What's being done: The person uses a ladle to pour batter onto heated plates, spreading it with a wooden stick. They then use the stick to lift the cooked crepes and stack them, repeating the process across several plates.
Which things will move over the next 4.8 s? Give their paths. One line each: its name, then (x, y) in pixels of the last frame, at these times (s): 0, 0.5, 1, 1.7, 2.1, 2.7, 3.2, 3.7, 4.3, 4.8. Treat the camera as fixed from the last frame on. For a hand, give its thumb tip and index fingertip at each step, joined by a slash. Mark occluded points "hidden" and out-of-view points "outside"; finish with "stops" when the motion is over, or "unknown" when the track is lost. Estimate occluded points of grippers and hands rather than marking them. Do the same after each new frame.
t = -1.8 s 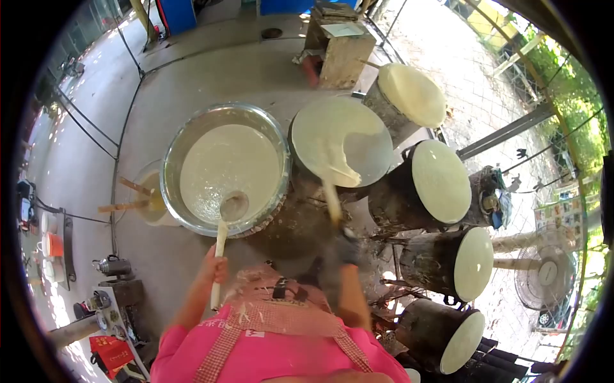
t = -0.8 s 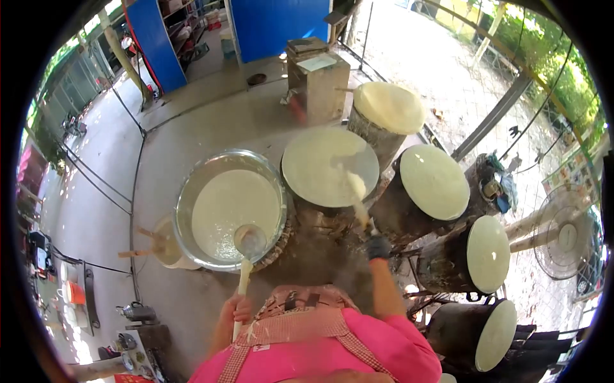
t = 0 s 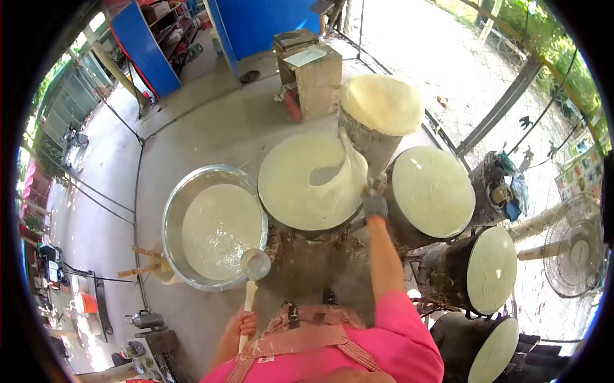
metal ladle with wooden handle: (251, 285) (227, 282) (225, 277) (278, 217) (255, 258) (361, 378) outside outside outside outside
flat wooden spreading stick: (365, 172) (352, 194) (346, 195) (322, 229) (304, 252) outside outside outside outside outside
left hand: (249, 312)/(246, 317) (226, 309)/(221, 313) (221, 292)/(221, 294) (282, 226)/(278, 229) (252, 269)/(249, 275) (348, 373)/(352, 381) outside outside outside outside
right hand: (367, 192)/(371, 194) (350, 234)/(351, 234) (358, 209)/(364, 207) (340, 255)/(345, 260) (316, 306)/(328, 299) outside outside outside outside outside

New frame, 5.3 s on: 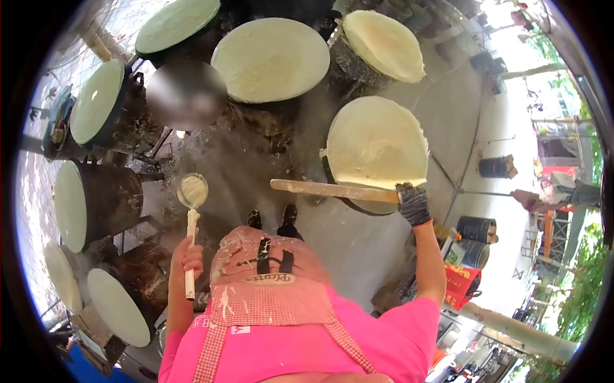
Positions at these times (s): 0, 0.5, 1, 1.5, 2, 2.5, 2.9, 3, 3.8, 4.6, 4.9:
metal ladle with wooden handle: (193, 220) (204, 212) (193, 206) (184, 212) (186, 210) (205, 207) (249, 201) (263, 205) (291, 228) (281, 228) (255, 215)
flat wooden spreading stick: (334, 191) (365, 152) (283, 133) (313, 118) (311, 91) (415, 161) (447, 231) (450, 222) (450, 143) (449, 135) (449, 124)
large round crepe: (377, 146) (378, 154) (378, 153) (377, 153) (378, 154) (378, 154) (378, 154) (378, 154) (384, 157) (398, 158) (391, 157)
left hand: (189, 238)/(196, 229) (198, 231)/(210, 223) (187, 226)/(196, 218) (181, 230)/(190, 222) (183, 229)/(192, 221) (197, 226)/(207, 221) (236, 217)/(250, 213) (250, 221)/(265, 218) (279, 245)/(295, 240) (273, 247)/(286, 239) (247, 235)/(261, 227)
right hand: (402, 198)/(400, 185) (383, 212)/(387, 205) (331, 175)/(338, 172) (337, 171)/(346, 170) (323, 145)/(334, 144) (380, 211)/(388, 212) (407, 257)/(409, 258) (413, 244)/(413, 243) (429, 171)/(427, 169) (431, 171)/(432, 173) (431, 170)/(432, 171)

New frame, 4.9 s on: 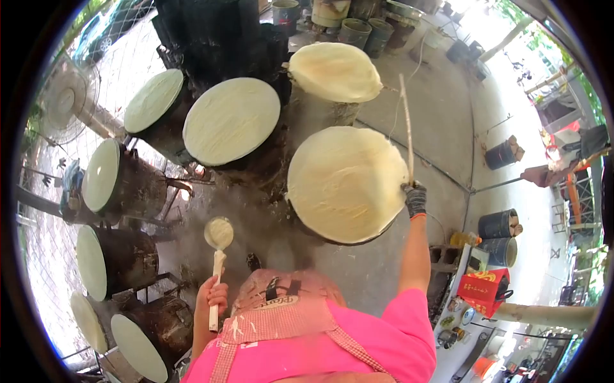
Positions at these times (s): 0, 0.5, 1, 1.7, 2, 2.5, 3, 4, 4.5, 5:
metal ladle with wooden handle: (219, 260) (171, 243) (159, 239) (167, 213) (167, 219) (150, 267) outside outside outside (217, 342)
flat wooden spreading stick: (408, 129) (361, 143) (384, 102) (281, 55) (272, 67) (210, 91) (163, 312) outside outside (275, 313)
large round crepe: (347, 184) (301, 175) (312, 168) (342, 45) (334, 70) stops
left hand: (214, 277)/(224, 270) (168, 256)/(173, 251) (157, 253)/(162, 248) (164, 228)/(167, 221) (164, 235)/(171, 227) (155, 281)/(156, 275) outside outside outside (216, 345)/(223, 345)
right hand: (402, 183)/(405, 185) (335, 194)/(347, 188) (351, 111)/(355, 113) (329, 55)/(331, 56) (311, 77)/(313, 77) (239, 121)/(251, 106) (177, 277)/(179, 270) outside outside (321, 322)/(323, 314)

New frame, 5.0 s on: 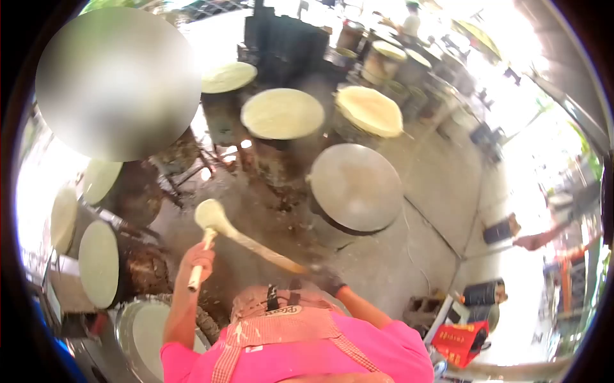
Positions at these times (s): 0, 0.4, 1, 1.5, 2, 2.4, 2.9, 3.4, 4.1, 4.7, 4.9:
metal ladle with wooden handle: (208, 237) (355, 157) (377, 119) (294, 166) (295, 167) (280, 170) (265, 189) (259, 192) (247, 202) (228, 206) (220, 201)
flat wooden spreading stick: (266, 253) (399, 208) (387, 198) (363, 184) (381, 187) (396, 172) (362, 167) (358, 181) (351, 156) (352, 211) (385, 247)
left hand: (204, 242)/(212, 241) (349, 172)/(349, 166) (359, 140)/(366, 122) (276, 183)/(285, 167) (278, 185)/(286, 168) (274, 194)/(274, 178) (265, 213)/(260, 200) (262, 216)/(257, 203) (253, 227)/(245, 214) (230, 231)/(223, 218) (217, 222)/(214, 210)
right hand: (304, 276)/(308, 273) (400, 255)/(404, 250) (377, 227)/(378, 238) (357, 206)/(353, 206) (378, 211)/(377, 213) (398, 202)/(395, 204) (381, 197)/(380, 201) (386, 204)/(385, 205) (384, 181)/(384, 184) (400, 224)/(399, 226) (410, 272)/(407, 275)

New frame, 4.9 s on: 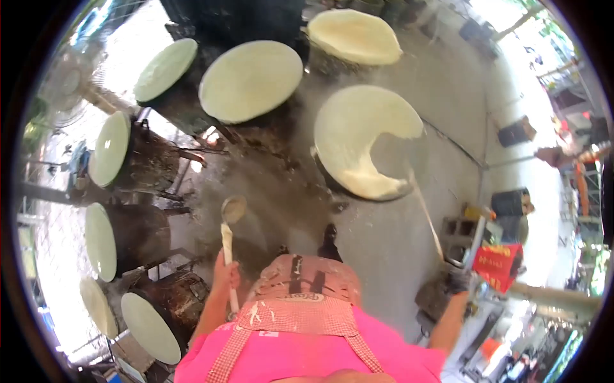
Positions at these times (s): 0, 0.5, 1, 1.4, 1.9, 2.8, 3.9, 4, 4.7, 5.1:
metal ladle with wooden handle: (226, 237) (213, 249) (237, 260) (267, 255) (293, 248) (261, 245) (281, 194) (274, 197) (142, 228) (132, 228)
flat wooden spreading stick: (426, 215) (386, 197) (355, 197) (360, 193) (426, 174) (422, 162) (347, 176) (328, 176) (168, 164) (139, 130)
left hand: (237, 265)/(225, 248) (211, 282)/(213, 261) (231, 291)/(241, 274) (257, 283)/(267, 268) (287, 278)/(291, 263) (256, 265)/(251, 275) (285, 220)/(284, 217) (272, 215)/(272, 212) (149, 236)/(150, 235) (136, 234)/(134, 228)
right hand: (458, 243)/(454, 245) (376, 247)/(373, 250) (376, 234)/(378, 236) (378, 235)/(381, 237) (425, 211)/(422, 216) (415, 198)/(411, 199) (364, 244)/(374, 234) (352, 238)/(364, 228) (209, 172)/(211, 165) (162, 121)/(169, 114)

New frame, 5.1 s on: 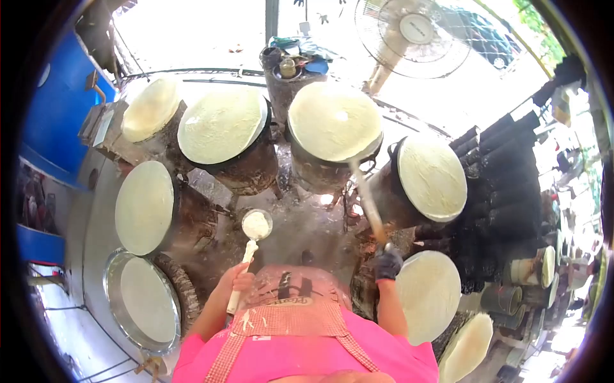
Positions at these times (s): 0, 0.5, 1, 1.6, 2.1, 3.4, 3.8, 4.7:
metal ladle with wooden handle: (249, 252) (242, 244) (214, 267) (166, 287) (148, 267) (157, 330) (115, 338) (77, 326)
flat wooden spreading stick: (367, 201) (286, 155) (293, 81) (136, 105) (132, 92) (132, 302) (134, 291) (102, 288)
large round crepe: (335, 121) (335, 119) (332, 108) (224, 83) (122, 89) (153, 108) stops
left hand: (245, 263)/(250, 258) (239, 258)/(244, 253) (218, 278)/(221, 278) (174, 301)/(173, 294) (157, 279)/(156, 276) (159, 327)/(160, 325) (117, 340)/(120, 340) (94, 345)/(90, 339)
right hand: (379, 244)/(387, 248) (336, 163)/(335, 151) (361, 80)/(364, 78) (155, 73)/(159, 67) (140, 58)/(142, 61) (124, 283)/(124, 275) (143, 280)/(141, 270) (128, 284)/(131, 283)

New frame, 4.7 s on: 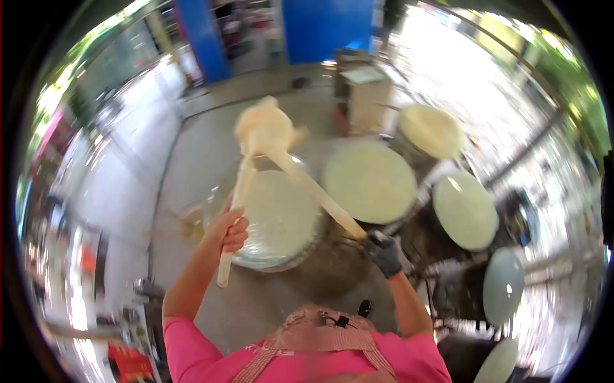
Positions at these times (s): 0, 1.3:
metal ladle with wooden handle: (248, 170) (524, 277)
flat wooden spreading stick: (321, 198) (508, 317)
left hand: (239, 208)/(241, 198) (513, 277)/(523, 272)
right hand: (363, 241)/(364, 242) (495, 338)/(498, 334)

